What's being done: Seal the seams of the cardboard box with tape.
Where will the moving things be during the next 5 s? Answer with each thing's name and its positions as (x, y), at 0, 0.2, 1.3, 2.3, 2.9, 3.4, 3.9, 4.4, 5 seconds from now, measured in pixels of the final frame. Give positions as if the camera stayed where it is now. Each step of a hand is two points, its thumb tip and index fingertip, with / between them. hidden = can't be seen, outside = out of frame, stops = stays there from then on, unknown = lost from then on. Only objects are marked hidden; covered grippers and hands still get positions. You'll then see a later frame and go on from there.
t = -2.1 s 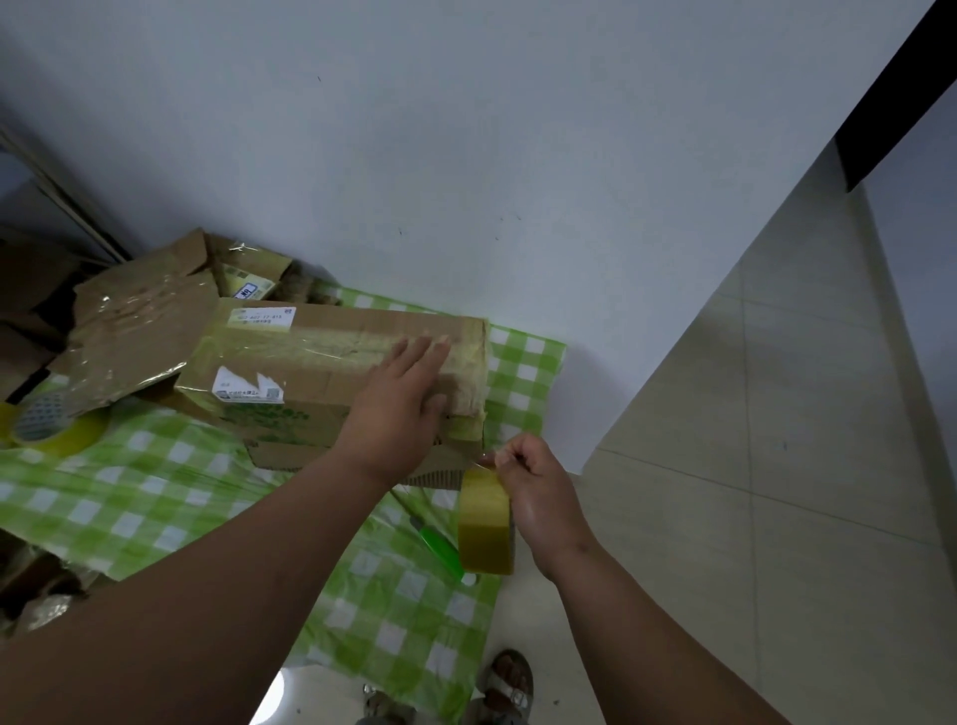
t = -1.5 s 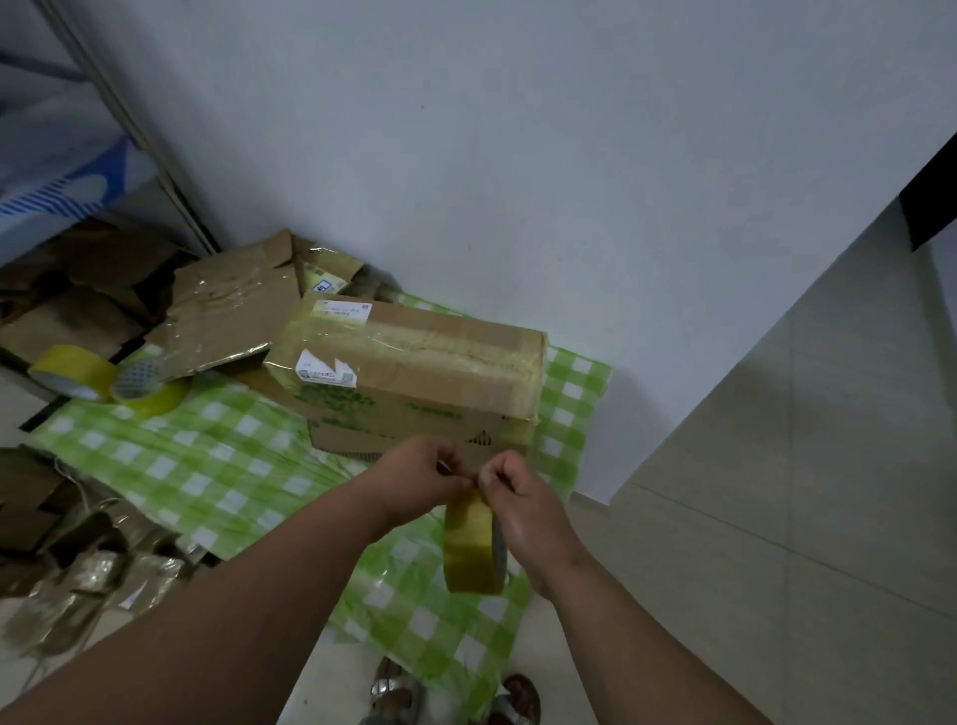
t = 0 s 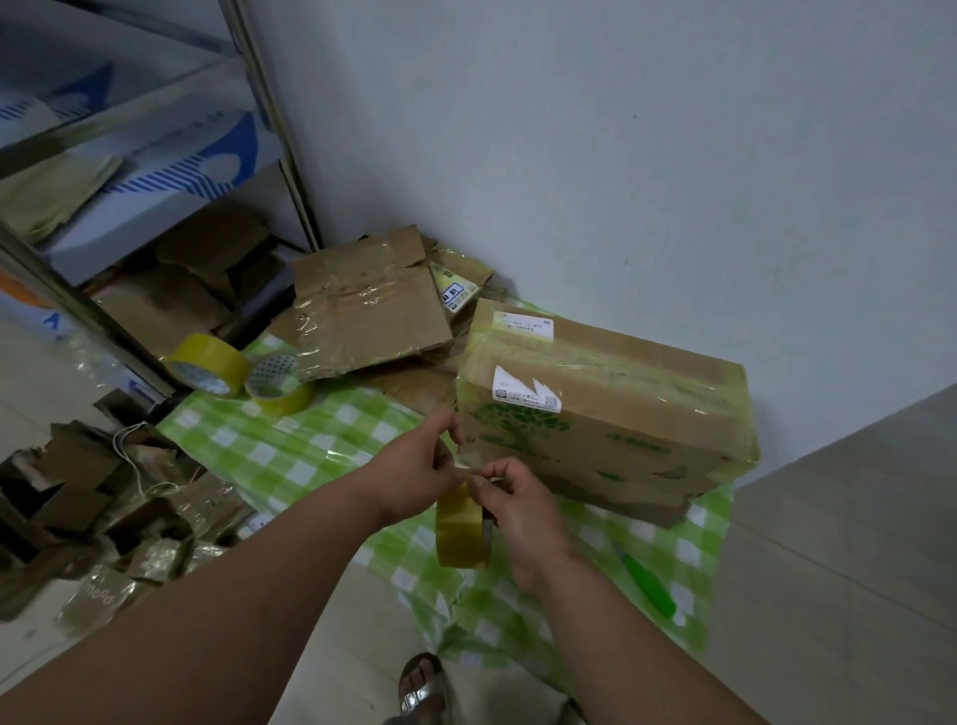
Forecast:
yellow packing tape roll: (462, 523) (443, 515) (440, 478) (462, 522) stops
long cardboard box with green print: (601, 407) (601, 407) (601, 407) (603, 404) (600, 406) (601, 407) (604, 409) (655, 401) (683, 386)
left hand: (460, 472)/(462, 450) (435, 472)/(445, 460) (407, 465)/(410, 469) (531, 359)/(495, 319) (510, 329)/(483, 322) (509, 334)/(494, 313) (510, 333)/(506, 328) (561, 300)/(544, 280) (544, 334)/(538, 344)
right hand: (466, 477)/(469, 484) (448, 476)/(451, 477) (435, 505)/(421, 485) (683, 391)/(750, 367) (710, 369)/(738, 372) (713, 374)/(738, 374) (741, 392)/(723, 408) (838, 412)/(802, 436) (825, 491)/(840, 480)

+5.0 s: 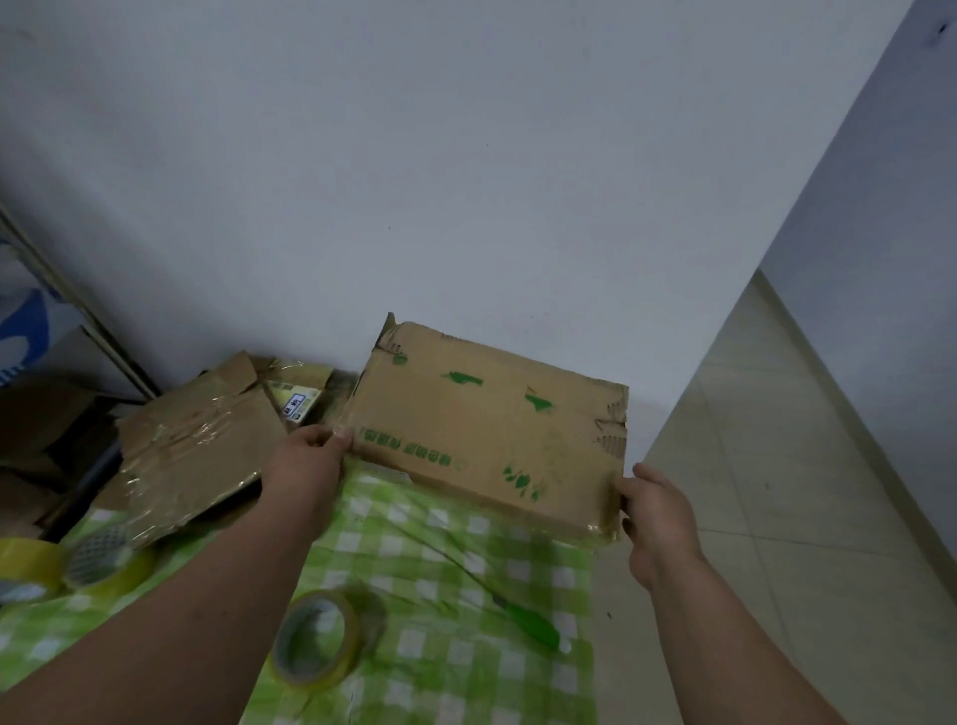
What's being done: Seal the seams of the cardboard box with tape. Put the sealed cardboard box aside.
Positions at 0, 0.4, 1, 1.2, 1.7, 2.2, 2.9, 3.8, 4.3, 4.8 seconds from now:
long cardboard box with green print: (486, 433) (487, 426) (460, 491) (466, 487) (455, 455) (465, 453) (534, 449) (553, 460) (546, 454) (537, 457)
left hand: (349, 428)/(350, 437) (356, 449)/(340, 423) (330, 454)/(336, 486) (326, 429)/(355, 452) (463, 436)/(433, 456) (439, 472)/(448, 461) (483, 444)/(493, 440) (523, 456)/(506, 426) (509, 482)/(514, 475) (522, 453)/(476, 440)
right hand: (614, 485)/(632, 469) (598, 506)/(603, 471) (595, 484)/(579, 499) (592, 470)/(569, 487) (549, 473)/(571, 471) (558, 463)/(562, 464) (608, 483)/(593, 489) (593, 510)/(607, 491) (613, 502)/(614, 481) (582, 498)/(601, 480)

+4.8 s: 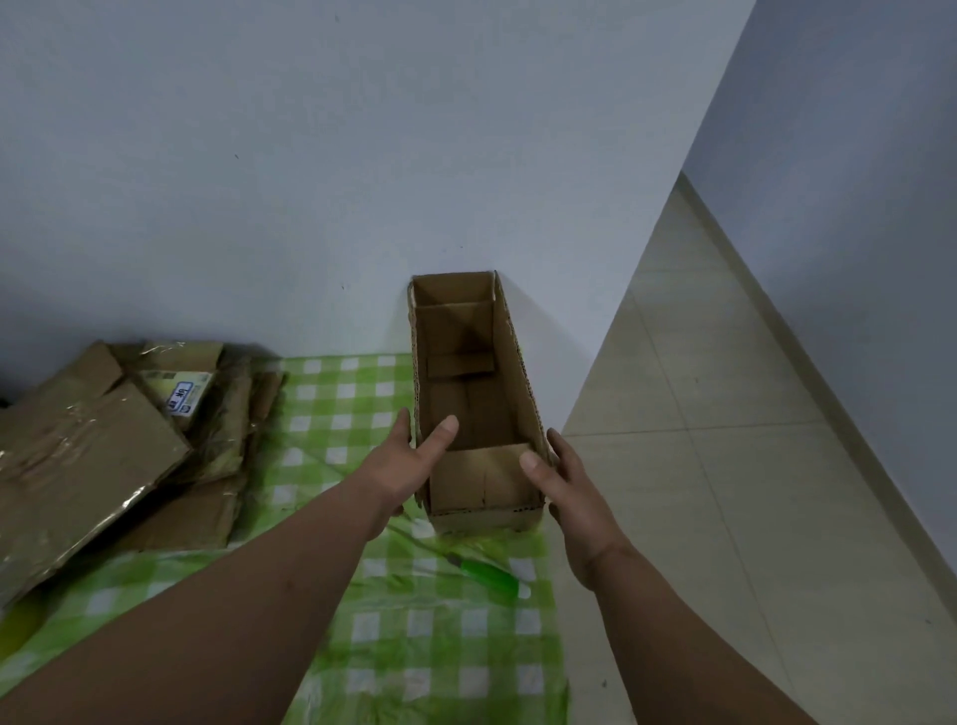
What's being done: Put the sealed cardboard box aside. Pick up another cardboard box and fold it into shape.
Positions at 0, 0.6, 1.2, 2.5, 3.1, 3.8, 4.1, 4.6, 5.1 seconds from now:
long cardboard box with green print: (476, 404) (472, 405) (507, 396) stops
small worn cardboard box: (82, 466) (82, 466) outside (35, 402) (142, 459) (159, 461) (225, 446) (240, 459) (227, 470)
left hand: (451, 414)/(401, 404) (416, 395)/(361, 364) (133, 501)/(109, 450) (61, 478)/(78, 427) outside/(2, 426) outside/(88, 400) (100, 386)/(154, 397) (173, 395)/(164, 393) (185, 426)/(211, 439)
right hand: (520, 456)/(542, 425) (505, 383)/(522, 358) (240, 497)/(251, 445) (111, 427)/(110, 409) (268, 444)/(252, 408) (265, 429)/(282, 400) (303, 447)/(344, 419) (335, 448)/(340, 452) (292, 447)/(298, 456)

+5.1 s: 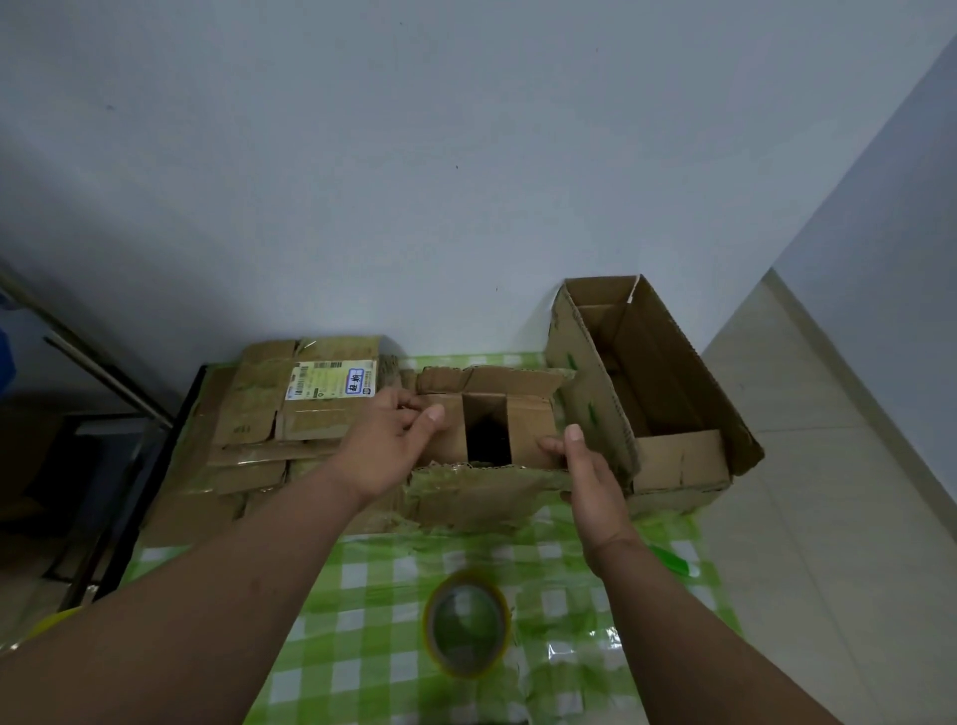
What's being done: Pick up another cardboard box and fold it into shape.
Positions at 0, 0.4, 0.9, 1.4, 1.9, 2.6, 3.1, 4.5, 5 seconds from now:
small worn cardboard box: (486, 448) (477, 447) (472, 450) (472, 451) (505, 453) (476, 487) (480, 487) (477, 508) (477, 508)
left hand: (443, 409)/(445, 423) (458, 459)/(439, 428) (415, 456)/(416, 350) (426, 439)/(434, 411) (455, 426)/(464, 400) (418, 466)/(426, 444) (464, 499)/(438, 425) (400, 518)/(390, 448) (376, 650)/(388, 577)
right hand: (573, 424)/(530, 437) (512, 471)/(522, 441) (508, 468)/(568, 371) (495, 474)/(524, 406) (526, 477)/(566, 412) (519, 488)/(530, 442) (508, 495)/(528, 437) (467, 678)/(473, 631) (484, 654)/(470, 635)

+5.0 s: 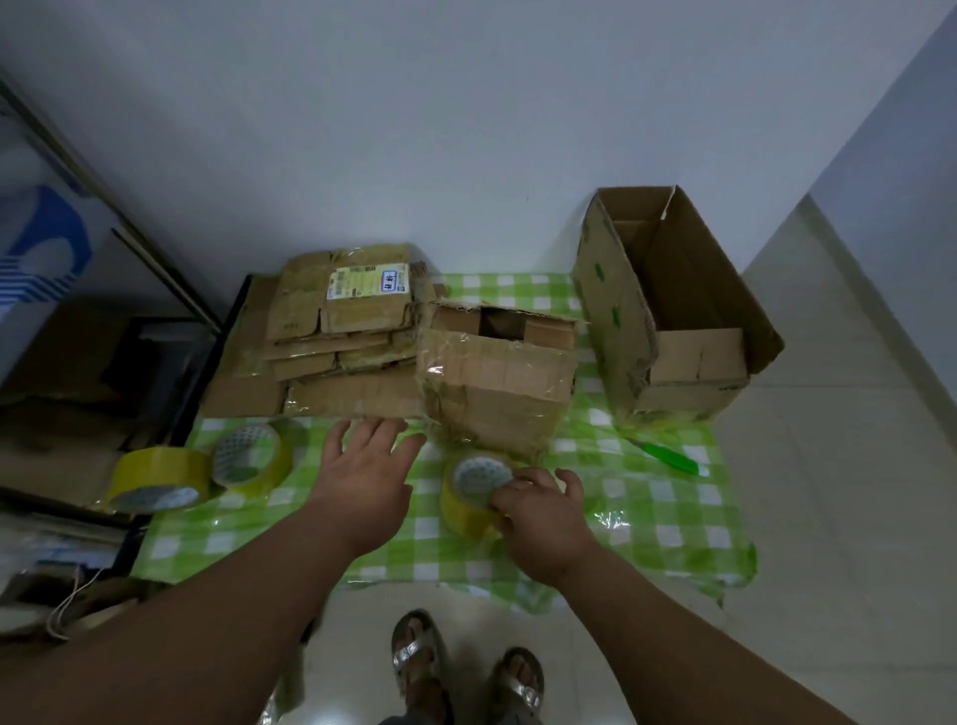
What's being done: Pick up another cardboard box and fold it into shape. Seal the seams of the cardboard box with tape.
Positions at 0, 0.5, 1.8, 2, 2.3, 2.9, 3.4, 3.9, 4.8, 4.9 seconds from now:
yellow packing tape roll: (480, 493) (480, 477) (579, 381) (607, 338) (579, 292) (557, 312) (538, 324) (526, 283) (509, 310) (506, 312)
small worn cardboard box: (498, 377) (498, 377) (498, 377) (498, 377) (498, 377) (501, 366) (500, 358) (494, 359) (489, 351) (489, 351)
left hand: (403, 498)/(415, 441) (496, 534)/(450, 480) (457, 328)/(447, 334) (425, 291)/(422, 300) (421, 258)/(424, 269) (423, 293)/(429, 301) (424, 292)/(422, 302) (414, 297)/(418, 308) (396, 314)/(404, 322) (388, 312)/(396, 318)
right hand: (498, 510)/(487, 498) (481, 485)/(482, 492) (595, 347)/(596, 373) (622, 301)/(637, 322) (581, 242)/(608, 262) (545, 260)/(581, 279) (508, 278)/(543, 299) (522, 265)/(527, 279) (501, 268)/(515, 288) (501, 270)/(510, 284)

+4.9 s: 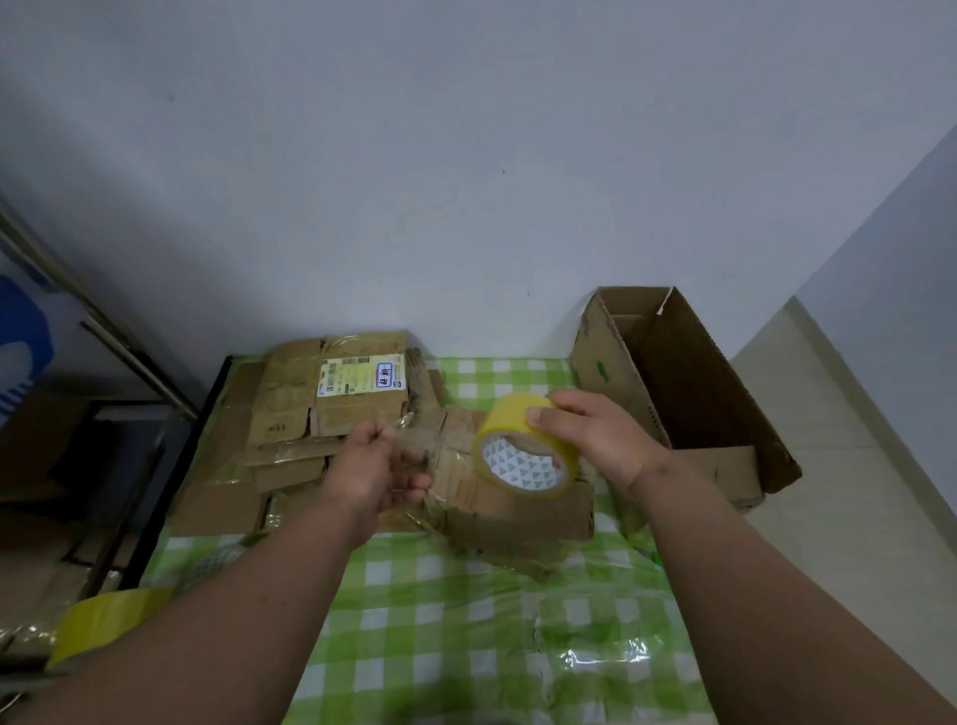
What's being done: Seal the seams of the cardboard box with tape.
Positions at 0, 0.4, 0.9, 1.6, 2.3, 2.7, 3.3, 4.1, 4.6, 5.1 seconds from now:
yellow packing tape roll: (526, 447) (518, 446) (523, 449) (525, 446) (596, 457) (623, 467) (618, 497) (646, 584) (623, 581) (627, 609)
small worn cardboard box: (508, 490) (508, 490) (508, 490) (517, 494) (527, 490) (533, 488) (521, 512) (497, 532) (508, 530) (522, 521)
left hand: (391, 430)/(401, 437) (374, 441)/(383, 448) (420, 469)/(419, 479) (486, 498)/(467, 384) (513, 508)/(472, 394) (508, 514)/(494, 390) (489, 536)/(527, 418) (462, 566)/(514, 445) (479, 557)/(521, 448) (580, 627)/(595, 502)
right hand: (522, 406)/(527, 411) (501, 407)/(530, 424) (519, 419)/(536, 438) (518, 414)/(519, 424) (582, 418)/(603, 436) (602, 424)/(615, 437) (632, 456)/(629, 463) (664, 560)/(671, 574) (629, 538)/(642, 562) (636, 573)/(625, 546)

